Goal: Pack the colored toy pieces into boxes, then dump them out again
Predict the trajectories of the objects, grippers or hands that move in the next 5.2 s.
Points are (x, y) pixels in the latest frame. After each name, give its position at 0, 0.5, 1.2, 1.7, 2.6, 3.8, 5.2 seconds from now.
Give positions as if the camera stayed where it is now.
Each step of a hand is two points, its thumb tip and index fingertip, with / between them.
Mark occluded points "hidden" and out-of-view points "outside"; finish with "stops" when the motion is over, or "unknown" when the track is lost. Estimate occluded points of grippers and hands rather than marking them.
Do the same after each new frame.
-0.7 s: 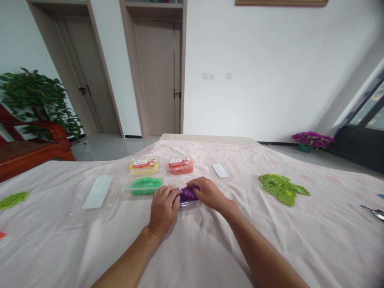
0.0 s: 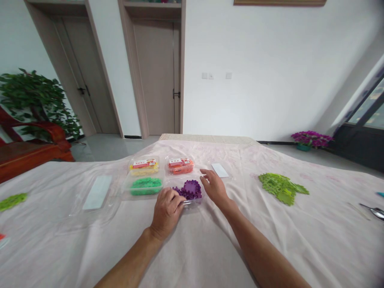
clear box of purple pieces: (187, 193) (178, 176) (192, 194) stops
left hand: (184, 201)/(185, 202) (175, 189)/(174, 189) (189, 204)/(193, 198) (184, 199)/(182, 181) (180, 194)/(180, 183) stops
right hand: (202, 177)/(200, 171) (193, 194)/(189, 186) (210, 177)/(206, 174) (205, 175)/(199, 174) (199, 179)/(199, 172) (205, 180)/(197, 176) (222, 177)/(221, 177)

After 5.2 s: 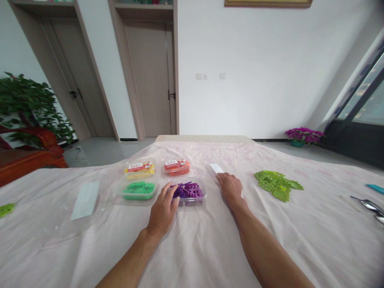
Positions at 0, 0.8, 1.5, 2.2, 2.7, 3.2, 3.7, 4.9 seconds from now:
clear lid with label: (218, 170) (199, 182) (190, 186) (187, 187) (186, 187) (186, 187) (188, 187) (189, 189)
left hand: (177, 198)/(178, 186) (176, 197)/(177, 185) (173, 196)/(171, 181) (167, 193)/(169, 184) (166, 191)/(167, 185) (164, 192)/(167, 186) (169, 195)/(167, 188) (171, 190)/(166, 192)
right hand: (218, 176)/(217, 176) (211, 172)/(209, 175) (207, 175)/(202, 175) (205, 175)/(201, 175) (203, 175)/(199, 177) (202, 175)/(199, 180) (203, 175)/(202, 182) (201, 177)/(203, 182)

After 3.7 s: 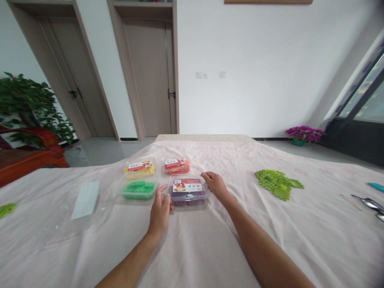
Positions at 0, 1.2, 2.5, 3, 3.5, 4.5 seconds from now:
clear box of purple pieces: (188, 195) (189, 197) (206, 176) (200, 165) stops
clear lid with label: (188, 186) (189, 188) (208, 168) (200, 159) stops
left hand: (169, 194)/(167, 187) (171, 189)/(166, 191) (175, 196)/(174, 192) (179, 198)/(180, 196) (150, 188)/(156, 184) unknown
right hand: (203, 174)/(203, 181) (201, 176)/(203, 182) (221, 171)/(224, 176) (208, 175)/(208, 173) (210, 179)/(210, 174) (210, 180)/(209, 176)

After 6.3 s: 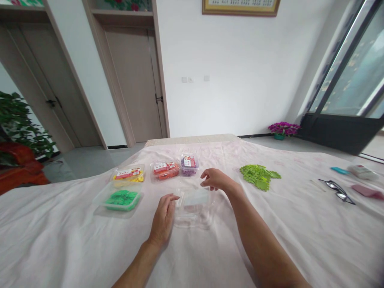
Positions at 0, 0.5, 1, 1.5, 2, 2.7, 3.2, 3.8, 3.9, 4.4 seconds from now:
clear plastic box: (194, 210) (188, 210) (187, 210) (187, 210) (187, 210) (187, 210) (185, 211) (192, 213) (192, 213) (195, 206)
clear lid with label: (196, 198) (235, 163) (294, 169) (260, 169) (236, 177) (223, 179) (253, 178) stops
pile of lime green toy pieces: (258, 176) (258, 176) (258, 176) (253, 177) (238, 195) (236, 199) (235, 208) stops
left hand: (174, 202)/(179, 199) (175, 203)/(178, 199) (175, 203)/(178, 200) (175, 203)/(178, 200) (175, 203)/(178, 200) (171, 203)/(172, 199) (171, 200)/(169, 192) (176, 192)/(177, 189) (176, 190)/(177, 189) (188, 219)/(181, 188)
right hand: (202, 186)/(201, 180) (243, 158)/(244, 162) (298, 171)/(297, 167) (264, 171)/(258, 169) (248, 177)/(241, 175) (232, 179)/(226, 179) (261, 176)/(259, 177) (244, 194)/(232, 183) (241, 198)/(227, 187) (231, 199)/(224, 188)

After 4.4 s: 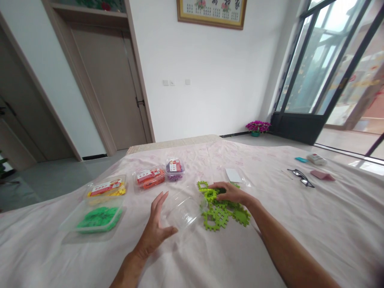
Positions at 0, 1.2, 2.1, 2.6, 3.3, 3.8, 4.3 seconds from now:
clear plastic box: (182, 211) (182, 207) (177, 210) (180, 206) (175, 202) stops
bright lime toy piece: (210, 194) (204, 184) (195, 184) (179, 203) (171, 199) stops
lime green toy frame piece: (203, 185) (203, 185) (203, 185) (203, 185) (195, 185) (195, 182) (193, 186)
left hand: (174, 227)/(167, 195) (174, 216)/(171, 200) (179, 217)/(174, 198) (175, 213)/(169, 197) (168, 209)/(163, 197) stops
right hand: (216, 198)/(209, 188) (208, 177)/(208, 180) (197, 178)/(194, 178) (205, 177)/(201, 173) (203, 188)/(202, 180) (200, 184)/(198, 175) (194, 189)/(195, 182)

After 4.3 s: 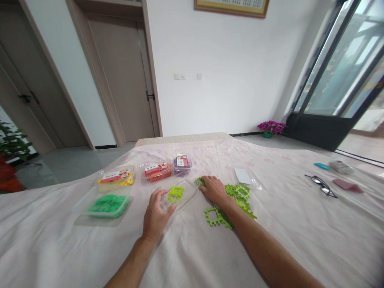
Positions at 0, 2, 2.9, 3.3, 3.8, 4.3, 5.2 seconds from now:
clear plastic box: (181, 197) (183, 201) (183, 201) (184, 200) (182, 197) (183, 197) (193, 203)
bright lime toy piece: (176, 194) (180, 199) (180, 199) (180, 198) (176, 196) (176, 196) (186, 202)
lime green toy frame piece: (200, 183) hidden hidden (192, 194) (189, 190) (190, 190) (201, 196)
lime green toy frame piece: (213, 216) (213, 216) (213, 216) (213, 216) (213, 216) (209, 203) (202, 195)
left hand: (172, 203)/(168, 192) (178, 208)/(175, 195) (178, 208)/(175, 195) (178, 207)/(175, 195) (174, 205)/(171, 193) (174, 205)/(171, 193) (180, 211)/(182, 197)
right hand: (201, 187)/(202, 180) (187, 194)/(186, 196) (187, 196)/(189, 201) (191, 187)/(197, 195) (215, 201)/(211, 197) (215, 200)/(212, 200) (205, 182)/(202, 184)

